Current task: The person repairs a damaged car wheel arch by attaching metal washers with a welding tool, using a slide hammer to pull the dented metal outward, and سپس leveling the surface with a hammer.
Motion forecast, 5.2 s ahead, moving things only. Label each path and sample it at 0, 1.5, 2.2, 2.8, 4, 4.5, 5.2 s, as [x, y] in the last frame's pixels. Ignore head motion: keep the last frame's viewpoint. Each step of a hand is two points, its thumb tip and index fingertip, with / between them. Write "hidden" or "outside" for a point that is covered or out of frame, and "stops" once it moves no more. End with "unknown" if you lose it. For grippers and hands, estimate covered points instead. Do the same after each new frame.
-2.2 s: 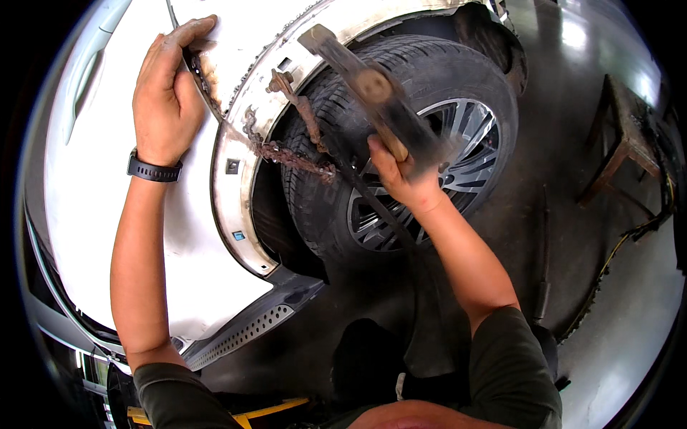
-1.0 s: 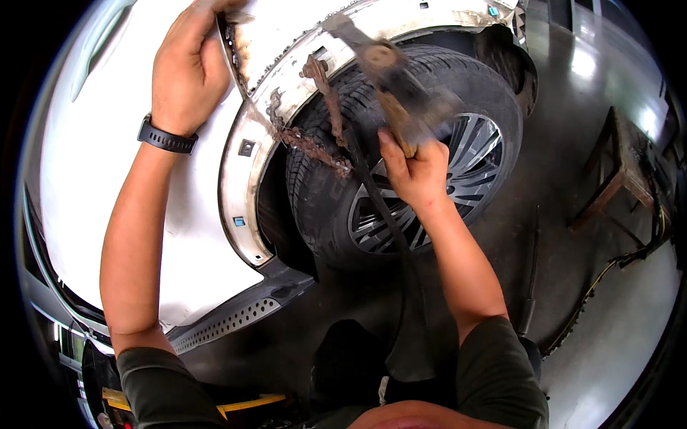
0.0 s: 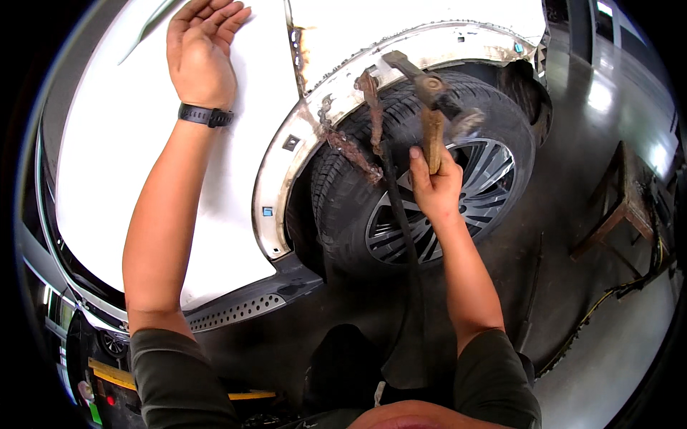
wooden-handled body hammer: [432, 118] [510, 114] [517, 200] [528, 224] [505, 234] [504, 233] [498, 138]
left hand: [205, 22]/outside [328, 76]/[297, 17] [369, 55]/[349, 8] [269, 115]/[259, 65] [390, 54]/[362, 1] [541, 107]/[541, 94] [238, 77]/[227, 27]
right hand: [410, 153]/[419, 156] [459, 150]/[460, 176] [482, 224]/[483, 240] [512, 231]/[510, 239] [493, 232]/[490, 235] [493, 229]/[490, 234] [481, 166]/[479, 163]

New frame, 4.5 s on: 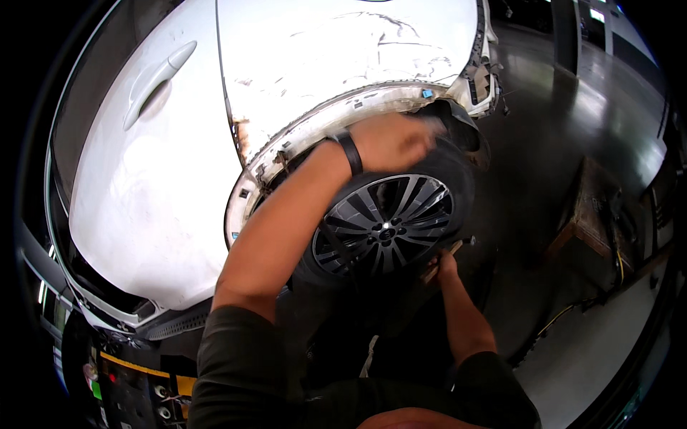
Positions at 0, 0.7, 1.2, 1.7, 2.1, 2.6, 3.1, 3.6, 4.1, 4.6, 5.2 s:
wooden-handled body hammer: [452, 251] [402, 179] [374, 171] [393, 200] [365, 175] [358, 171] [383, 190] [339, 190] [371, 237] [366, 197] [379, 200]
left hand: [427, 153]/[435, 138] [209, 151]/[197, 118] stops
right hand: [441, 247]/[438, 252] [381, 204]/[385, 200] [367, 206]/[373, 186] [363, 205]/[373, 194] [357, 207]/[368, 193] [338, 203]/[348, 193] [339, 207]/[350, 207] [325, 221]/[333, 212] [320, 231]/[328, 223] [330, 223]/[335, 223] [333, 207]/[343, 207]

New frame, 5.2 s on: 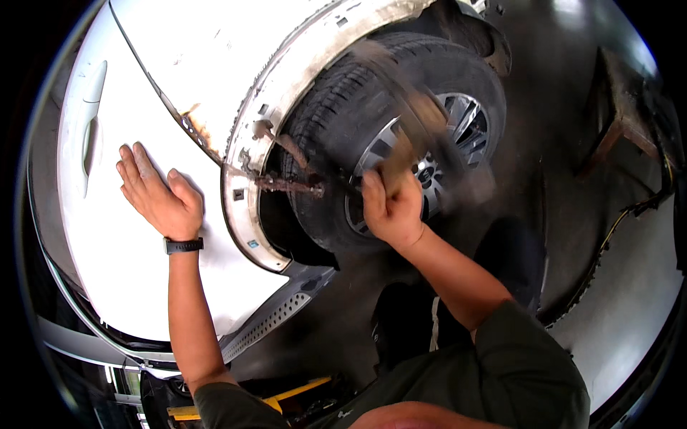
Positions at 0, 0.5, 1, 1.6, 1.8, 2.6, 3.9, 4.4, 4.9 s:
wooden-handled body hammer: [413, 137] [375, 116] [381, 101] [392, 82] [453, 112] [403, 71] [521, 255] [515, 286] [523, 281]
left hand: [169, 170]/[136, 143] [169, 167]/[137, 141] [170, 168]/[138, 141] [169, 169]/[137, 142] [167, 168]/[135, 139] [170, 171]/[135, 144] [183, 171]/[147, 144] [201, 189]/[176, 163] outside
right hand: [355, 167]/[368, 162] [363, 155]/[376, 151] [367, 142]/[380, 141] [377, 119]/[383, 118] [396, 120]/[403, 121] [393, 109]/[402, 110] [518, 270]/[523, 264] [516, 327]/[519, 317] [560, 380]/[556, 376]

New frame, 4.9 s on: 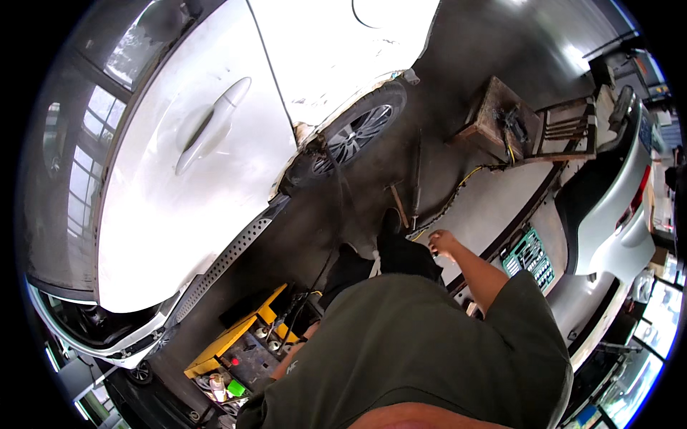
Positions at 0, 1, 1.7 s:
left hand: [325, 325]/[324, 320] [309, 287]/[309, 278] [297, 264]/[298, 258]
right hand: [429, 239]/[427, 239] [427, 276]/[429, 273] [432, 255]/[433, 252]

